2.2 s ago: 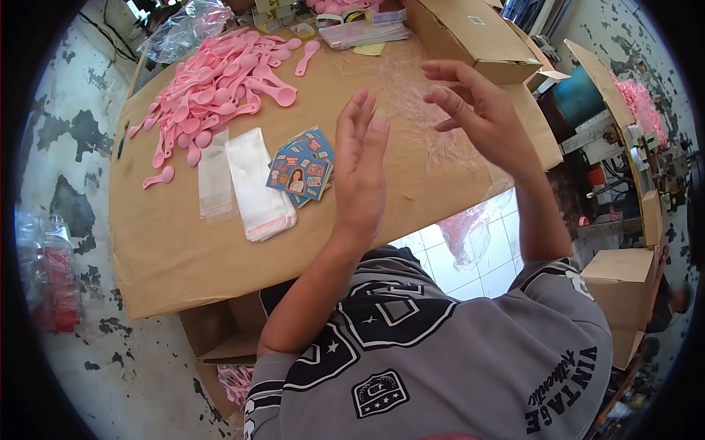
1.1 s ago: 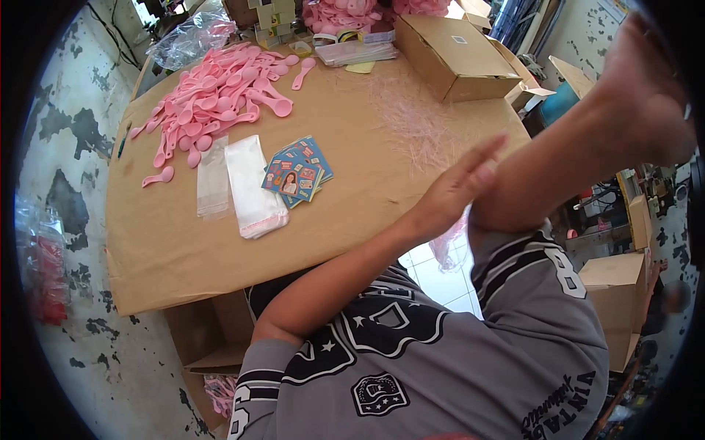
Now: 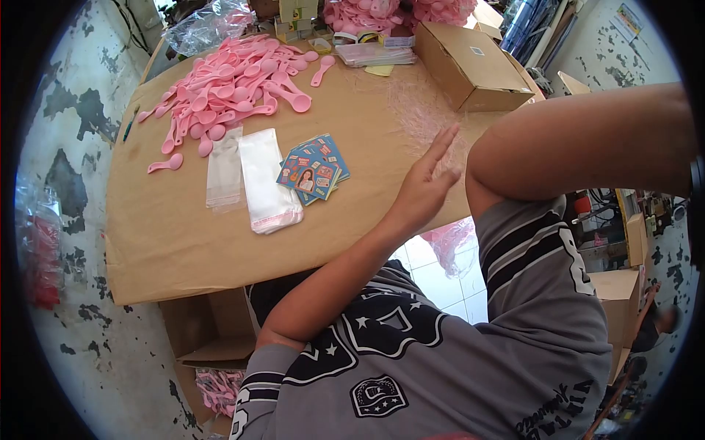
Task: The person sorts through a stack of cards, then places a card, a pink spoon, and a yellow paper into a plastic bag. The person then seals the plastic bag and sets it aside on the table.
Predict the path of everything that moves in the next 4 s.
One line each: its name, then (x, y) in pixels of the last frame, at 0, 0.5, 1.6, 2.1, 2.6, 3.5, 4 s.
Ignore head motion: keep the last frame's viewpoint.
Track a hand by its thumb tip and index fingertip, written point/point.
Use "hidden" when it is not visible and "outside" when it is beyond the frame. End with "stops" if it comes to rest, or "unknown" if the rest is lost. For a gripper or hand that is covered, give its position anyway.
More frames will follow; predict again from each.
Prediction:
left hand: (457, 161)/(453, 127) (457, 154)/(470, 156) (464, 164)/(503, 168) (460, 177)/(481, 182) (480, 309)/(499, 291) (478, 294)/(496, 277) (485, 273)/(496, 260)

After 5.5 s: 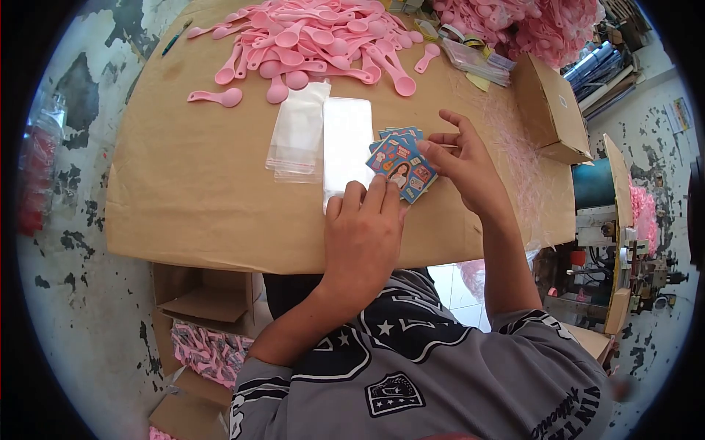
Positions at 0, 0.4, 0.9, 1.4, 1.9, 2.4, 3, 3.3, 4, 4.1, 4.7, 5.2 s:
stack of blue picture cards: (403, 164) (406, 157) (436, 145) (432, 163) (450, 171) (452, 173) (448, 170) (439, 157) (436, 151) (438, 154) (452, 163) (432, 168)
left hand: (401, 214)/(391, 186) (399, 214)/(392, 182) (406, 216)/(403, 181) (437, 193)/(421, 135) (465, 205)/(443, 147) (447, 191)/(436, 147) (465, 181)/(458, 144) (446, 163)/(434, 125) (449, 165)/(440, 125) (448, 166)/(438, 126) (461, 179)/(456, 141) (448, 182)/(444, 150)
right hand: (421, 144)/(443, 117) (403, 167)/(420, 120) (448, 161)/(452, 105) (441, 179)/(442, 161) (452, 189)/(459, 160) (461, 190)/(467, 173) (471, 184)/(472, 151) (455, 227)/(485, 156) (462, 252)/(482, 176) (482, 263)/(488, 201) (489, 199)/(486, 146) (491, 191)/(498, 145)

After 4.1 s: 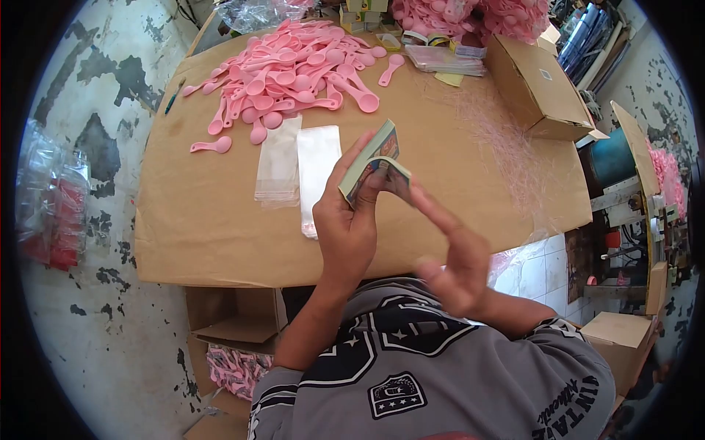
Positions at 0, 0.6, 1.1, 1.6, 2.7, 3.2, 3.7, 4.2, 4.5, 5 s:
stack of blue picture cards: (374, 162) (397, 168) (381, 177) (394, 170) (396, 140) (385, 145) stops
blue picture card with yellow back: hidden hidden hidden hidden hidden hidden (379, 144) (384, 128) (386, 127) (442, 64)
clear plastic bag: (278, 161) (278, 161) (278, 161) (278, 161) (278, 161) (278, 161) (278, 161) (278, 165) (248, 174) (242, 191)
left hand: (378, 172)/(367, 137) (397, 181)/(388, 145) (384, 186)/(384, 156) (399, 186)/(354, 128) (346, 234)/(351, 209) (281, 224)/(283, 204) (232, 212)/(234, 201) (263, 166)/(251, 175) (240, 175)/(236, 186) (231, 192)/(234, 192)
right hand: (424, 260)/(419, 196) (423, 194)/(422, 142) (428, 186)/(437, 138) (415, 178)/(411, 163) (414, 136)/(411, 132) (396, 142)/(403, 128) (381, 143)/(396, 135) (386, 126)/(395, 136) (391, 125)/(397, 135) (454, 49)/(449, 58)

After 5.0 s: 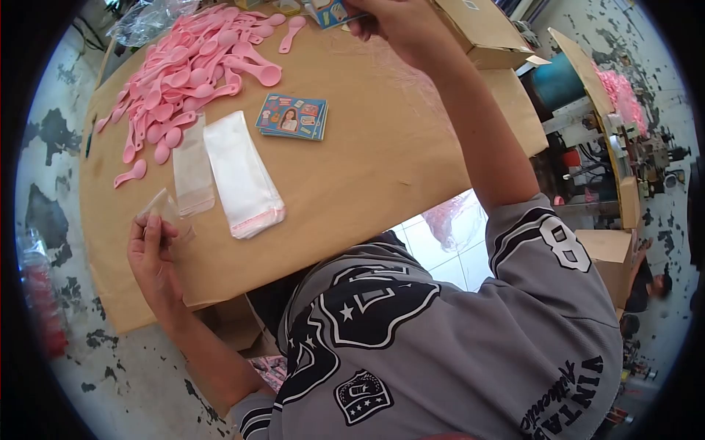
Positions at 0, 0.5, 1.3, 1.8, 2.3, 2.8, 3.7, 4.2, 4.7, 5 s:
blue picture card with yellow back: (334, 10) (253, 142) (236, 170) (231, 192) (189, 186) (179, 223) (157, 253) (159, 250) (147, 246) (177, 227)
clear plastic bag: (163, 213) (141, 206) (184, 188) (195, 195) (195, 183) (197, 216) (155, 252) (162, 249) (146, 248) (190, 220)
pink plastic spoon: (254, 69) (254, 69) (254, 69) (254, 69) (254, 69) (254, 69) (255, 70) (274, 48) (227, 197) (192, 211)
left hand: (153, 219)/(156, 217) (145, 217)/(146, 207) (187, 191)/(190, 182) (189, 196)/(191, 183) (194, 201)/(192, 183) (145, 216)/(126, 174) (122, 243)/(130, 220) (125, 250)/(131, 222) (113, 263)/(120, 222) (133, 235)/(150, 189)
right hand: outside/(342, 2) (270, 143)/(271, 136) (254, 169)/(252, 168) (245, 188)/(246, 184) (219, 178)/(226, 170) (210, 215)/(225, 212) (230, 69)/(225, 53) (257, 39)/(254, 27) (241, 196)/(245, 182) (225, 217)/(232, 191)

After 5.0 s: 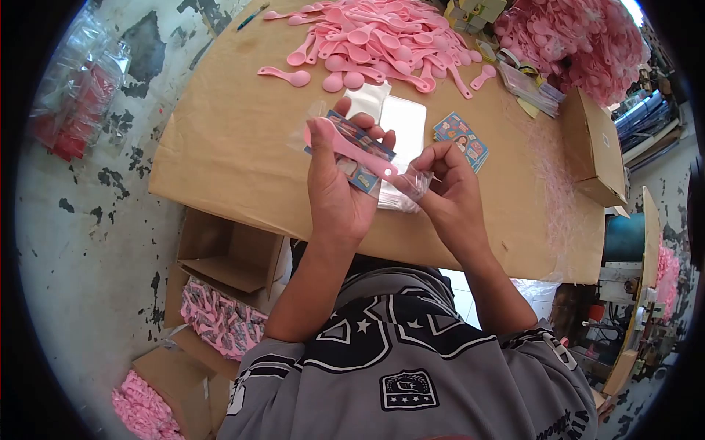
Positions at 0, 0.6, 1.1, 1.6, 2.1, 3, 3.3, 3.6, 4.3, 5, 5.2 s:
blue picture card with yellow back: (352, 153) (358, 155) (409, 178) (392, 197) (411, 202) (396, 190) (397, 204) (318, 145) (247, 113) stops
clear plastic bag: (361, 157) (368, 168) (409, 176) (392, 192) (411, 199) (396, 190) (396, 206) (318, 146) (244, 113) stops
pink plastic spoon: (352, 151) (346, 149) (422, 143) hidden hidden hidden (395, 206) (307, 140) (242, 111) stops
clear plastic bag: (367, 100) (367, 100) (367, 100) (367, 100) (367, 100) (367, 100) (367, 100) (367, 100) (361, 119) (351, 119) (349, 118)
left hand: (307, 124)/(345, 104) (322, 115)/(361, 105) (382, 136)/(390, 111) (401, 166)/(393, 121) (422, 191)/(417, 133) (373, 166)/(380, 147) (369, 172)/(373, 156) (307, 147)/(281, 107) (344, 125)/(320, 120) (328, 117)/(315, 120) (326, 115)/(317, 117)
right hand: (402, 179)/(415, 165) (427, 175)/(412, 152) (427, 163)/(434, 121) (428, 145)/(433, 123) (452, 135)/(455, 126) (422, 161)/(416, 153) (433, 175)/(427, 177) (459, 145)/(463, 137) (466, 150)/(484, 151) (466, 144)/(483, 148) (466, 143)/(483, 148)

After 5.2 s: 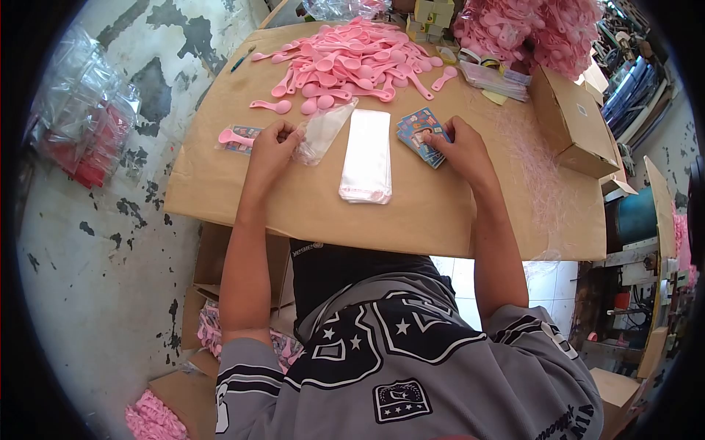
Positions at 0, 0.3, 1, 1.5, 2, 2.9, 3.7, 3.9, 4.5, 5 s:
left hand: (303, 132)/(297, 136) (298, 132)/(290, 123) (293, 123)/(278, 110) (271, 277)/(277, 283) (296, 281)/(303, 287) (284, 228)/(291, 234) (287, 273)/(295, 277) (289, 293)/(298, 295) (288, 303)/(296, 305) (262, 276)/(267, 285)

